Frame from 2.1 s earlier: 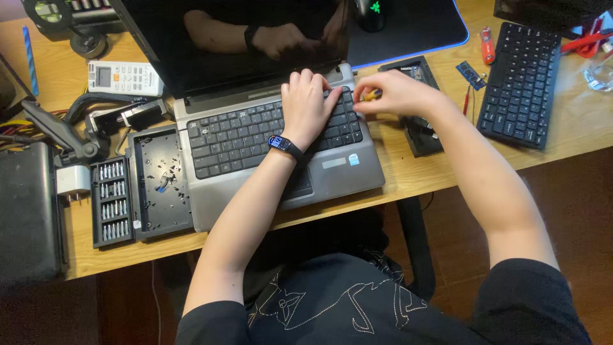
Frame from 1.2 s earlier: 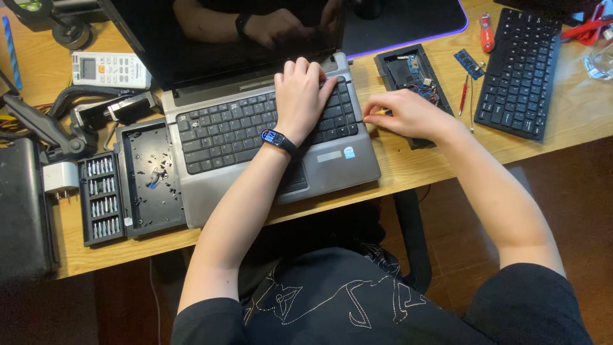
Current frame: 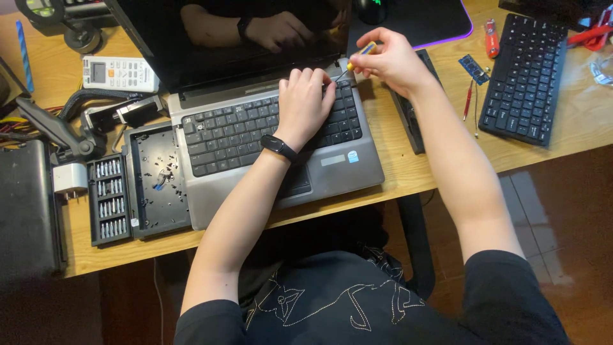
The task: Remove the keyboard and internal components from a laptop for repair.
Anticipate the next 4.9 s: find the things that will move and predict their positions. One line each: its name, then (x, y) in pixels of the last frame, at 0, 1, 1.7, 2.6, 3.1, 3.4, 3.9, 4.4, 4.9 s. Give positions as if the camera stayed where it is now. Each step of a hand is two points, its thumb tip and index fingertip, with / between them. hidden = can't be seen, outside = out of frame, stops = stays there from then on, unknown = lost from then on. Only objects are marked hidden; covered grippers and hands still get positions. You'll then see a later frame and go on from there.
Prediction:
yellow-handled screwdriver: (354, 63) (274, 58) (220, 67) (153, 129) (162, 162) (166, 181) (175, 215) (222, 175) (279, 126)
black laptop keyboard: (270, 129) (270, 129) (270, 129) (270, 129) (271, 129) (274, 128) (270, 128) (271, 126) (266, 115)
left hand: (334, 86)/(326, 84) (243, 109)/(238, 107) (196, 135)/(181, 122) (126, 136)/(113, 123) (220, 115)/(217, 112) (227, 116)/(219, 112) (223, 114)/(212, 110) (222, 114)/(211, 112) (219, 107)/(211, 102)
right hand: (354, 59)/(357, 45) (267, 63)/(272, 52) (214, 76)/(222, 59) (168, 134)/(163, 121) (188, 148)/(180, 137) (177, 161)/(171, 155) (189, 235)/(173, 220) (189, 217)/(161, 204) (303, 136)/(278, 128)

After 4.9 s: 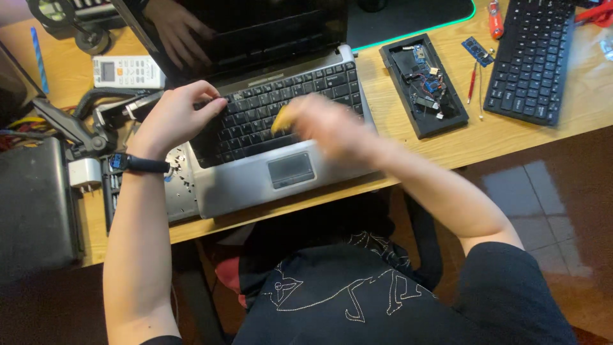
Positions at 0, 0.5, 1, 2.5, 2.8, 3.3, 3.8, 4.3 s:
yellow-handled screwdriver: (282, 121) (360, 86) (362, 72) (351, 46) (349, 46) (331, 72) (316, 91) (355, 82)
black laptop keyboard: (270, 111) (277, 122) (260, 95) (252, 69) (256, 64) (251, 62) (257, 72) (257, 72)
left hand: (225, 106)/(218, 102) (200, 125)/(181, 99) (202, 137)/(154, 96) (204, 102)/(139, 68) (214, 112)/(152, 65) (209, 109)/(145, 75) (264, 134)/(264, 118) (265, 134)/(267, 124)
right hand: (306, 129)/(281, 122) (350, 95)/(355, 80) (347, 83)/(351, 54) (333, 55)/(342, 38) (335, 52)/(342, 27) (321, 71)/(317, 93) (302, 94)/(294, 95) (337, 77)/(328, 87)

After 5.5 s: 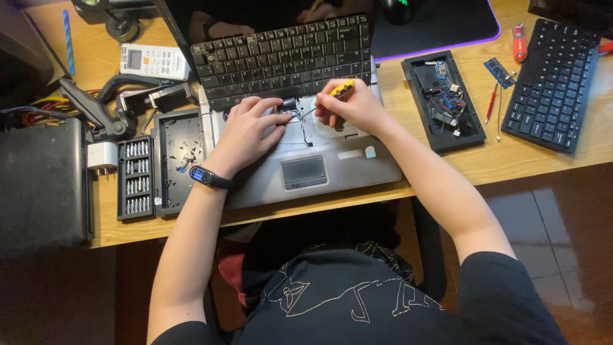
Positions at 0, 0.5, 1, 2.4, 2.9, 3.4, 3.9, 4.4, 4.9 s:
yellow-handled screwdriver: (334, 94) (332, 102) (330, 105) (319, 95) (331, 97) (330, 98) (331, 97) (332, 96) (324, 100)
left hand: (281, 130)/(286, 119) (284, 130)/(289, 117) (283, 129)/(289, 114) (267, 117)/(283, 107) stops
right hand: (320, 100)/(318, 106) (319, 104)/(318, 107) (315, 108)/(313, 112) (306, 102)/(303, 106) (316, 102)/(317, 108) (316, 104)/(318, 110) (314, 101)/(314, 109) (316, 97)/(317, 106) (310, 104)/(309, 110)

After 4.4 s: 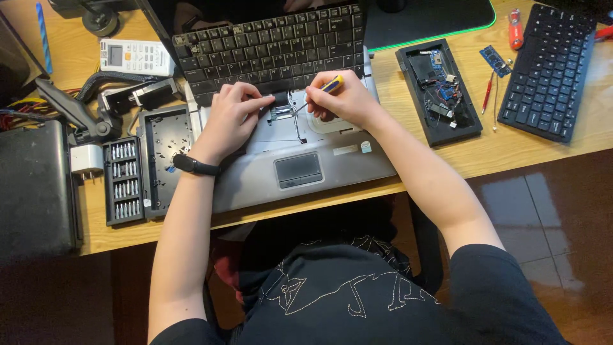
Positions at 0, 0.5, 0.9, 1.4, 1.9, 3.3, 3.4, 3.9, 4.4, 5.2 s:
yellow-handled screwdriver: (326, 89) (318, 94) (316, 98) (313, 100) (312, 102) (318, 100) (319, 98) (403, 15) outside outside
black mouse with green logo: (391, 5) (391, 5) (391, 5) (391, 5) (391, 5) (391, 5) (391, 5) outside outside outside
right hand: (309, 90)/(310, 100) (303, 99)/(302, 104) (301, 105)/(301, 110) (299, 112)/(295, 112) (298, 113)/(294, 111) (301, 107)/(302, 111) (303, 106)/(304, 111) outside (378, 1)/outside outside

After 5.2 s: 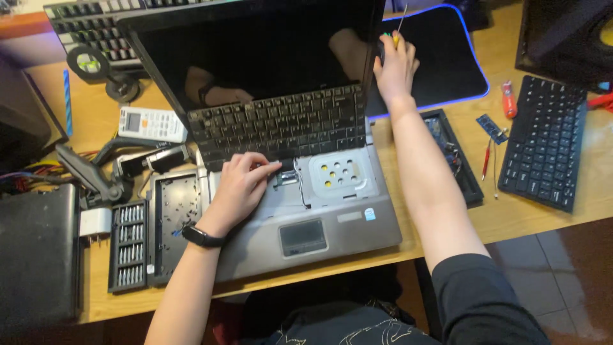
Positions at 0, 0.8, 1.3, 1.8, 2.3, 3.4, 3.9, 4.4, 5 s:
yellow-handled screwdriver: (397, 37) (400, 31) (404, 35) (415, 75) (327, 156) (323, 161) (321, 164) (315, 169) (310, 173)
right hand: (377, 61)/(382, 37) (379, 55)/(386, 32) (386, 50)/(408, 18) (427, 58)/(392, 61) (310, 162)/(312, 167) (305, 162)/(310, 173) (303, 164)/(310, 174) (300, 178)/(302, 176) (295, 183)/(295, 182)

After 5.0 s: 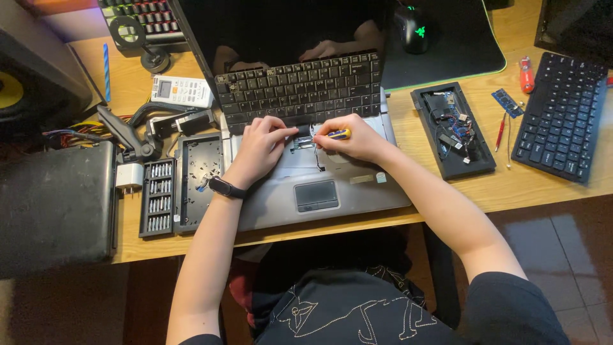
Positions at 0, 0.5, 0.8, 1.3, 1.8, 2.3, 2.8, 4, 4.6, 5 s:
yellow-handled screwdriver: (331, 134) (336, 132) (336, 130) (339, 130) (340, 127) (342, 128) (338, 133) (340, 135) (333, 138) (335, 134)
left hand: (283, 143)/(295, 132) (283, 142)/(295, 132) (283, 142)/(295, 132) (283, 142)/(295, 133) (283, 143)/(295, 134) (283, 144)/(294, 134) (284, 144)/(295, 134) (286, 143)/(296, 133) (293, 150)/(297, 133) (293, 150)/(297, 134)
right hand: (317, 142)/(317, 143) (320, 138)/(320, 142) (320, 136)/(321, 141) (321, 133)/(325, 141) (323, 129)/(327, 139) (325, 130)/(330, 139) (320, 135)/(327, 141) (321, 137)/(332, 138) (319, 144)/(319, 140) (322, 144)/(318, 139)

